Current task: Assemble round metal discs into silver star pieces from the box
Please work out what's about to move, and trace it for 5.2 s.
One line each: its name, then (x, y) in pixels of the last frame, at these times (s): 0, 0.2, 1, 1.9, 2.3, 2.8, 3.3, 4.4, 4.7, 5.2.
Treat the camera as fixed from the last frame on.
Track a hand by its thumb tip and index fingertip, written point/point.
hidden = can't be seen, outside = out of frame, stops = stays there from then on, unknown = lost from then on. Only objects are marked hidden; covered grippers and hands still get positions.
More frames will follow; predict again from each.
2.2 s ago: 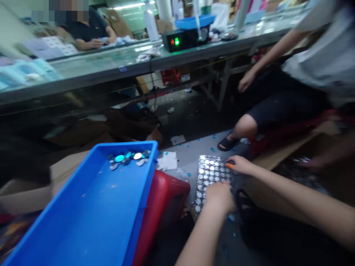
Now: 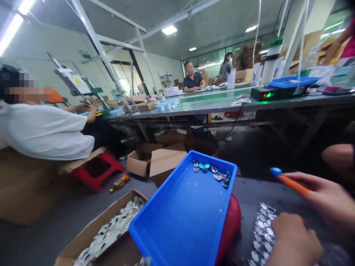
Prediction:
round metal disc with blue film: hidden (315, 211) (338, 205) (332, 214) (221, 179) (216, 183) stops
round metal disc: hidden (353, 212) outside (346, 213) (337, 211) (336, 205) (327, 202) (331, 205) (330, 203) (336, 205)
left hand: (326, 217)/(320, 214) (334, 212)/(323, 212) (352, 209)/(330, 199) (350, 226)/(339, 210) (234, 187)/(228, 176) (283, 188)/(269, 182) (332, 206)/(319, 203) (333, 208)/(320, 207) (334, 209)/(321, 207) (339, 211)/(326, 209)

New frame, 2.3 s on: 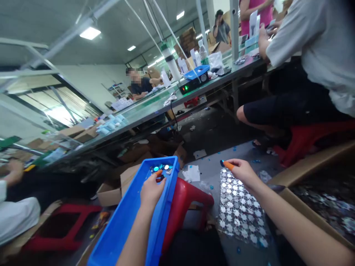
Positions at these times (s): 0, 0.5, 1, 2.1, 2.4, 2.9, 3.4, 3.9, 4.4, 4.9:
round metal disc: (222, 163) (218, 160) (215, 160) (218, 161) stops
left hand: (167, 179)/(164, 172) (190, 165)/(189, 163) (214, 162)/(215, 162) (216, 163)/(217, 164) (217, 163)/(217, 164) (218, 164)/(218, 164) (219, 165)/(218, 168) (218, 165)/(217, 165) (219, 166)/(219, 166) (220, 166)/(221, 161)
right hand: (225, 164)/(224, 164) (219, 164)/(218, 164) (220, 167)/(216, 166) (222, 168)/(218, 166) (223, 168)/(219, 165) (222, 166)/(219, 166) (222, 169)/(218, 168) (221, 167)/(219, 165) (219, 167)/(221, 166) (222, 163)/(222, 162)

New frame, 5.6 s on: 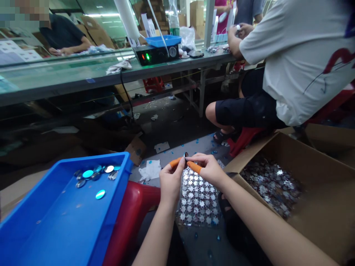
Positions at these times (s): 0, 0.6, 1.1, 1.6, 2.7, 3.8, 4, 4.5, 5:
round metal disc: (186, 156) (187, 158) (189, 158) (191, 157) (190, 160) (188, 162) (185, 163) (192, 155) (194, 154)
right hand: (188, 165)/(184, 160) (187, 166)/(184, 163) (189, 164)/(190, 162) (191, 160)/(193, 160) (196, 162)/(197, 163) (199, 173)/(191, 169) (198, 175)/(189, 171) (195, 162)/(195, 159) (198, 157)/(197, 156)

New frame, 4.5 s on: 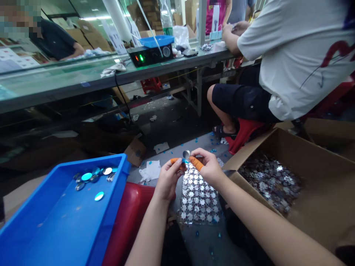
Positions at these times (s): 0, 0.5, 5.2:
left hand: (182, 160)/(183, 162) (185, 161)/(178, 152) unknown
right hand: (189, 161)/(190, 159) (192, 157)/(191, 156) (265, 184)/(267, 184)

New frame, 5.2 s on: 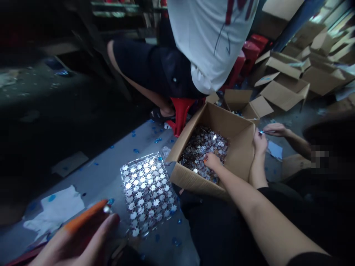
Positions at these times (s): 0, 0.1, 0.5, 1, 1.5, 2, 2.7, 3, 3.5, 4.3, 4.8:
round metal disc: hidden (109, 210) (85, 240) (56, 252) (50, 251) outside hidden hidden hidden hidden hidden
silver star piece: hidden hidden (136, 187) (74, 228) (72, 234) outside outside hidden hidden hidden outside
right hand: (205, 160)/(206, 159) (206, 155)/(206, 155) (147, 188)/(142, 189) (91, 232)/(78, 239) (95, 227)/(79, 237) outside outside unknown

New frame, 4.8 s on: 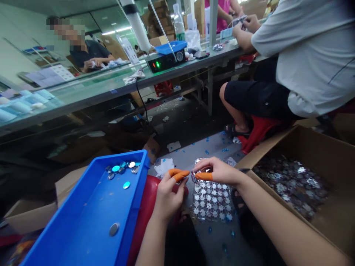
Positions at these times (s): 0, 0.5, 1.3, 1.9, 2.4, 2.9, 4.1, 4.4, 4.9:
silver star piece: (193, 177) (198, 180) (200, 182) (205, 180) (206, 176) (205, 175) (200, 182) (203, 192) (203, 179)
left hand: (186, 179)/(189, 172) (193, 181)/(197, 178) (193, 182)/(198, 180) (195, 188)/(202, 183) (194, 189)/(201, 184) (192, 190)/(202, 187) (195, 188)/(201, 183) (200, 192)/(200, 185) (167, 185)/(164, 177)
right hand: (195, 178)/(192, 174) (199, 180)/(195, 176) (201, 180)/(196, 180) (204, 176)/(201, 177) (205, 172)/(202, 174) (204, 172)/(203, 173) (201, 182)/(201, 184) (203, 192)/(201, 191) (209, 172)/(199, 171)

